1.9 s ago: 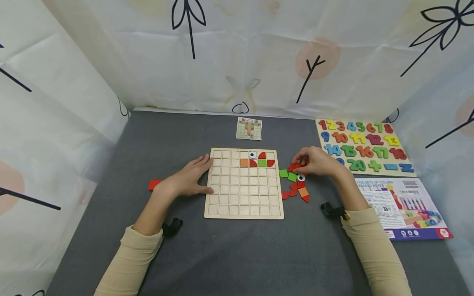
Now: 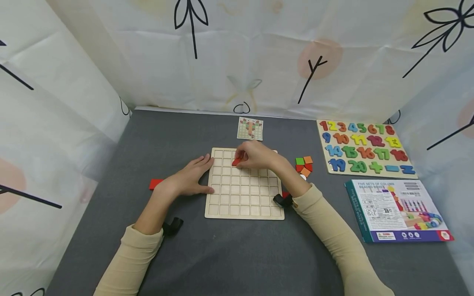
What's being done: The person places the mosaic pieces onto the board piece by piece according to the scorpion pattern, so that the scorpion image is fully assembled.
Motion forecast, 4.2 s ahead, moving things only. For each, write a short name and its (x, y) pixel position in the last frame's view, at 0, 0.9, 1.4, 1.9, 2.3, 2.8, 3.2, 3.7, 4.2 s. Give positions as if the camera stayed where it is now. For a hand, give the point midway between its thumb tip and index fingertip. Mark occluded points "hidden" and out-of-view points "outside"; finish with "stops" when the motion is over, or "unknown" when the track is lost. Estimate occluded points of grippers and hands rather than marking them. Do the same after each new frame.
green square tile: (300, 161) (300, 161) (300, 161) (300, 161) (300, 160) (291, 158) (267, 159) (237, 162) (227, 161)
right hand: (236, 164) (254, 164) (286, 160) (297, 160) (298, 161) (289, 161) (265, 161) (236, 164) (225, 164)

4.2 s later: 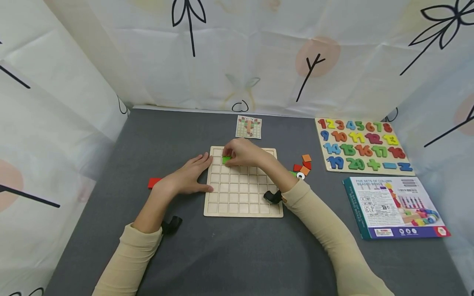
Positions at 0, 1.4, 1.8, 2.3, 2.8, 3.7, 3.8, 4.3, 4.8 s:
red quarter-circle tile: (297, 168) hidden hidden (297, 166) (297, 167) (282, 159) (276, 159) (255, 154) (231, 150)
right hand: (223, 163) (268, 164) (289, 166) (295, 169) (295, 170) (279, 162) (273, 162) (252, 158) (230, 151)

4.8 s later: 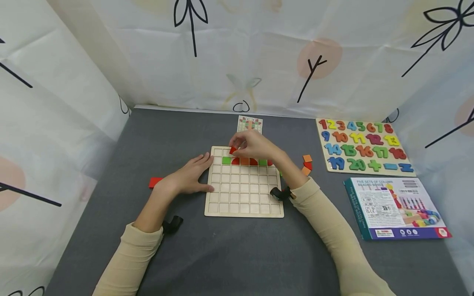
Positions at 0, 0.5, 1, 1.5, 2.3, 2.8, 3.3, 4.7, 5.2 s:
red quarter-circle tile: (286, 193) (286, 193) (286, 193) (286, 193) (286, 193) (286, 193) (286, 195) (258, 172) (234, 161)
right hand: (231, 151) (224, 152) (224, 152) (239, 156) (282, 181) (285, 196) (285, 197) (257, 175) (234, 163)

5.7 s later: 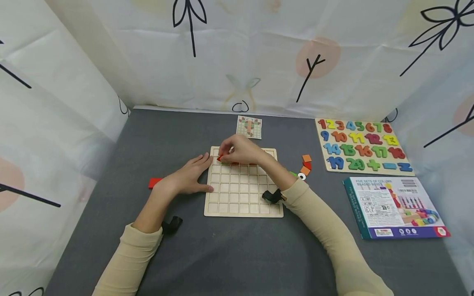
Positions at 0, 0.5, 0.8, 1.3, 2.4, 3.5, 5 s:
right hand: (219, 159) (215, 159) (216, 159) (217, 161) (271, 169) (299, 188) (294, 180)

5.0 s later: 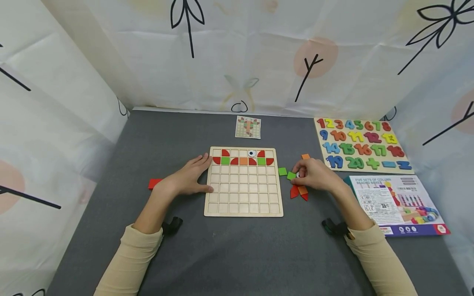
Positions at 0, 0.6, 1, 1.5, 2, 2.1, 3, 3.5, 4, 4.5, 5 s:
green square tile: (292, 176) (273, 171) (248, 170) (236, 168) stops
green square tile: (282, 171) (282, 171) (282, 171) (282, 171) (282, 171) (282, 171) (282, 171) (283, 172) (278, 170) (260, 170) (252, 170)
right hand: (293, 179) (273, 175) (249, 173) (237, 171) (234, 171) (236, 171) (277, 170) (283, 174) (279, 172) (259, 172) (252, 171)

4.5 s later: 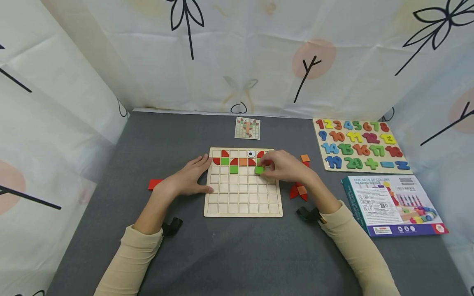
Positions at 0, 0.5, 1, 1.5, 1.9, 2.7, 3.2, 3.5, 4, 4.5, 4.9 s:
round white eye tile: hidden hidden hidden hidden hidden (300, 176) (299, 175) (299, 175) (295, 171) (277, 166) (258, 158)
right hand: (259, 172) (252, 172) (253, 172) (262, 170) (279, 170) (299, 177) (298, 177) (298, 177) (293, 173) (275, 168) (256, 160)

